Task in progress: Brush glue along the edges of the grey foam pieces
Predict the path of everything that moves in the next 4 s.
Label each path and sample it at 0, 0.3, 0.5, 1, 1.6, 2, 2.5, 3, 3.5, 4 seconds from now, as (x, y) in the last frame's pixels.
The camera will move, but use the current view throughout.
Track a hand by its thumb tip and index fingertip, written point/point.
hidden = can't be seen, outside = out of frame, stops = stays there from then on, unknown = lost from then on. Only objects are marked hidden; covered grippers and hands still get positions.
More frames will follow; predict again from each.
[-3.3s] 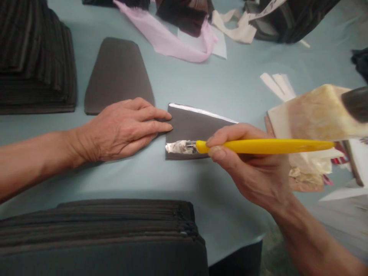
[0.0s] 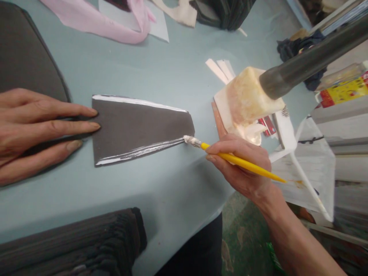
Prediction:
yellow-handled glue brush: (231, 159) (217, 169) (204, 178) (161, 199) (181, 161) (243, 170) (246, 190) (267, 203) (274, 214) (301, 233)
tapered grey foam piece: (141, 129) (141, 129) (141, 129) (141, 129) (141, 129) (141, 129) (149, 132) (152, 130) (155, 130) (153, 124)
right hand: (207, 157)/(207, 159) (189, 164)/(186, 167) (174, 173)/(168, 176) (122, 193)/(118, 199) (158, 158)/(155, 155) (212, 161)/(214, 162) (219, 179)/(224, 183) (236, 193)/(241, 196) (243, 202)/(247, 208) (264, 216)/(273, 226)

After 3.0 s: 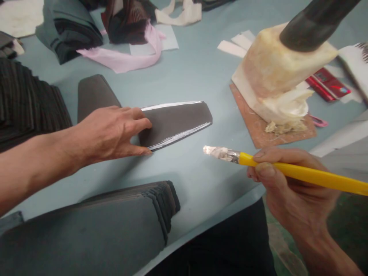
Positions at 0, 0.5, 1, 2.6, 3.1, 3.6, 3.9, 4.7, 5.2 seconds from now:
yellow-handled glue brush: (283, 169) (296, 180) (332, 198) hidden hidden hidden hidden (186, 270) (177, 270)
tapered grey foam piece: (174, 124) (175, 123) (173, 119) hidden hidden hidden hidden (76, 272) (86, 254)
left hand: (145, 148)/(144, 131) (145, 144)/(145, 133) (136, 131)/(140, 128) unknown
right hand: (249, 163)/(253, 165) (258, 171)/(261, 175) (282, 183)/(289, 189) unknown

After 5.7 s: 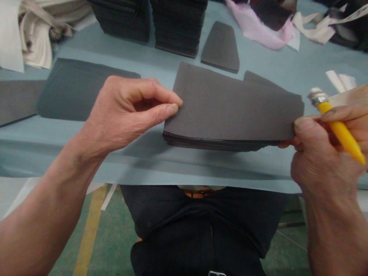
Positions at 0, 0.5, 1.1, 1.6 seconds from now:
left hand: (179, 109)/(180, 108) (179, 112)/(178, 112) (179, 113)/(176, 117) (179, 115)/(175, 117)
right hand: (286, 126)/(319, 122) (288, 123)/(317, 121) (287, 123)/(308, 120) (288, 125)/(314, 121)

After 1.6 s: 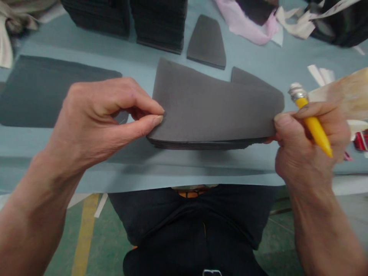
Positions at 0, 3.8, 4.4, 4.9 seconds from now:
yellow-handled glue brush: (311, 120) (300, 120) (281, 119) (276, 111)
right hand: (272, 122)/(296, 118) (267, 131)/(274, 126) (267, 126)/(256, 128) (252, 121)/(254, 122)

